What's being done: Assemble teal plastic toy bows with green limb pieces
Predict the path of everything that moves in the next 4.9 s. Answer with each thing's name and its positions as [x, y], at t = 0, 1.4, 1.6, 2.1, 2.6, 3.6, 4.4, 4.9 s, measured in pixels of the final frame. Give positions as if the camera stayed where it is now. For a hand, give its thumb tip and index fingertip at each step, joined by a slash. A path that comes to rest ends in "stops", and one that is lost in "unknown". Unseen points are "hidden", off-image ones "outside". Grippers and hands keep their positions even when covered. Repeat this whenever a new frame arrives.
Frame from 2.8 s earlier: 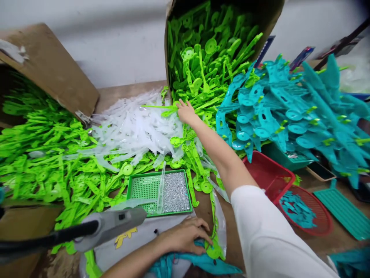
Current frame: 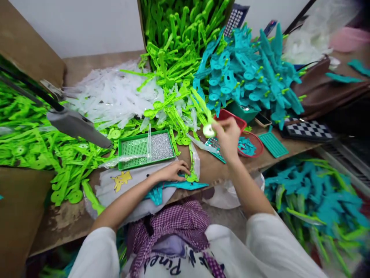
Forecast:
green limb cover with round disc: [205, 118] [200, 167] [201, 169] [197, 176] [191, 169] [193, 171] [193, 171] [195, 168]
left hand: [185, 181]/[190, 177] [185, 186]/[190, 182] [186, 186]/[190, 182] [185, 185]/[189, 182] [184, 185]/[189, 173] [184, 185]/[189, 173] [185, 185]/[196, 173] [198, 180]/[193, 172]
right hand: [209, 124]/[214, 129] [196, 161]/[199, 156] [195, 158]/[201, 156] [195, 165]/[195, 158] [191, 160]/[189, 153] stops

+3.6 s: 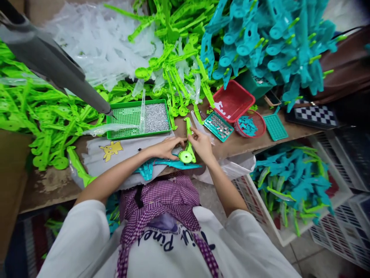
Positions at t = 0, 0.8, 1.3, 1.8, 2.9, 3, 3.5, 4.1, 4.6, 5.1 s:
gray electric screwdriver: [57, 66] [57, 66] [57, 66] [57, 66] [57, 66] [57, 66] [57, 66] [57, 66] [72, 87] [137, 73]
green limb cover with round disc: [188, 147] [188, 146] [190, 144] [189, 141] [188, 154] [188, 154] [189, 154] [188, 153] hidden hidden
curved clear plastic strip: [110, 128] [110, 128] [110, 128] [110, 128] [110, 128] [105, 131] [92, 125] [74, 115] stops
narrow clear plastic strip: [143, 111] [143, 111] [143, 111] [143, 111] hidden hidden hidden hidden hidden [104, 113]
left hand: [177, 159]/[183, 148] [178, 160]/[191, 148] [192, 155]/[188, 148] [193, 157]/[189, 141] [193, 158]/[189, 144] [192, 158]/[190, 145] [193, 158]/[190, 144] [193, 158]/[190, 144] [192, 158]/[192, 145] [191, 159]/[189, 150]
right hand: [188, 136]/[188, 129] [188, 135]/[186, 129] [189, 135]/[185, 129] [190, 124]/[186, 118] [135, 124]/[135, 128] [129, 128]/[125, 124] unknown

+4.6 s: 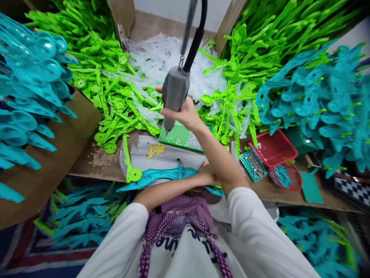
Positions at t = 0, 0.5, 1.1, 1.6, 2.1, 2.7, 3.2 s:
gray electric screwdriver: [174, 95] [211, 97] [212, 97] [289, 127] [270, 128] [295, 116] [212, 95]
green limb cover with round disc: hidden hidden hidden [225, 167] [225, 166] [225, 166] [222, 181]
right hand: [164, 111]/[161, 99] [203, 97]/[194, 101] [204, 98]/[195, 100] [278, 125]/[261, 124] [266, 128]/[252, 128] [273, 115]/[248, 114] [205, 96]/[194, 101]

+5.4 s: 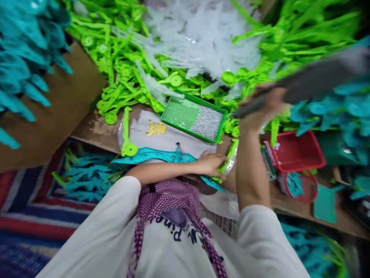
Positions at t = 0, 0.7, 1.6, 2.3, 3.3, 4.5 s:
gray electric screwdriver: [301, 83] [229, 71] hidden [308, 178] [341, 201] [235, 72]
green limb cover with round disc: [229, 158] [218, 177] [228, 160] [228, 160] [229, 160] [215, 177]
left hand: [223, 179]/[228, 163] [224, 179]/[222, 169] [224, 179]/[227, 161] [223, 177]/[228, 159] [223, 177]/[228, 159] [219, 174]/[216, 166]
right hand: [279, 69]/[243, 86] [225, 72]/[210, 78] unknown

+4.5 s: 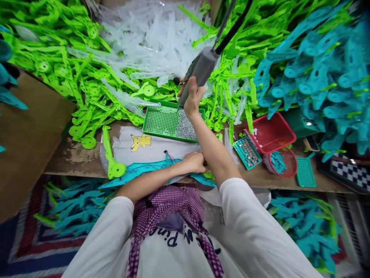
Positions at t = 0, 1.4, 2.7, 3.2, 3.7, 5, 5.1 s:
gray electric screwdriver: [198, 74] [220, 65] [295, 86] [279, 173] [262, 171] [218, 81] [202, 81]
green limb cover with round disc: [208, 175] [210, 166] [216, 153] [217, 155] [217, 154] hidden hidden
left hand: [211, 171]/[206, 163] [209, 166]/[206, 163] [210, 166]/[207, 162] [210, 165]/[207, 163] [210, 165]/[208, 163] [171, 158]/[174, 158] [173, 158]/[174, 160]
right hand: [192, 77]/[181, 82] [203, 67]/[190, 74] [273, 106]/[232, 103] [275, 186]/[239, 156] [256, 187]/[224, 163] [205, 133]/[208, 118] [198, 142]/[199, 133]

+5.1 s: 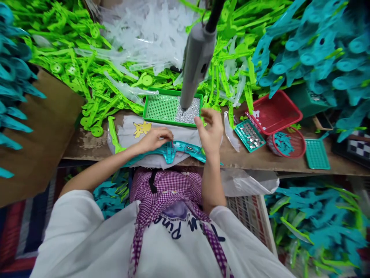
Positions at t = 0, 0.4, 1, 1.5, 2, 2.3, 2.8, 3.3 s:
left hand: [171, 139]/[173, 142] [172, 140]/[174, 140] [172, 141]/[173, 141] [170, 140]/[172, 139] [169, 143]/[171, 142] [170, 143]/[170, 143] [184, 155]/[180, 151] [187, 147]/[182, 149]
right hand: [191, 119]/[193, 111] [177, 142]/[174, 142] [176, 142]/[175, 141] [177, 142]/[177, 143] [174, 141]/[175, 143] [179, 141]/[176, 140] [204, 151]/[201, 149] [202, 150]/[198, 149]

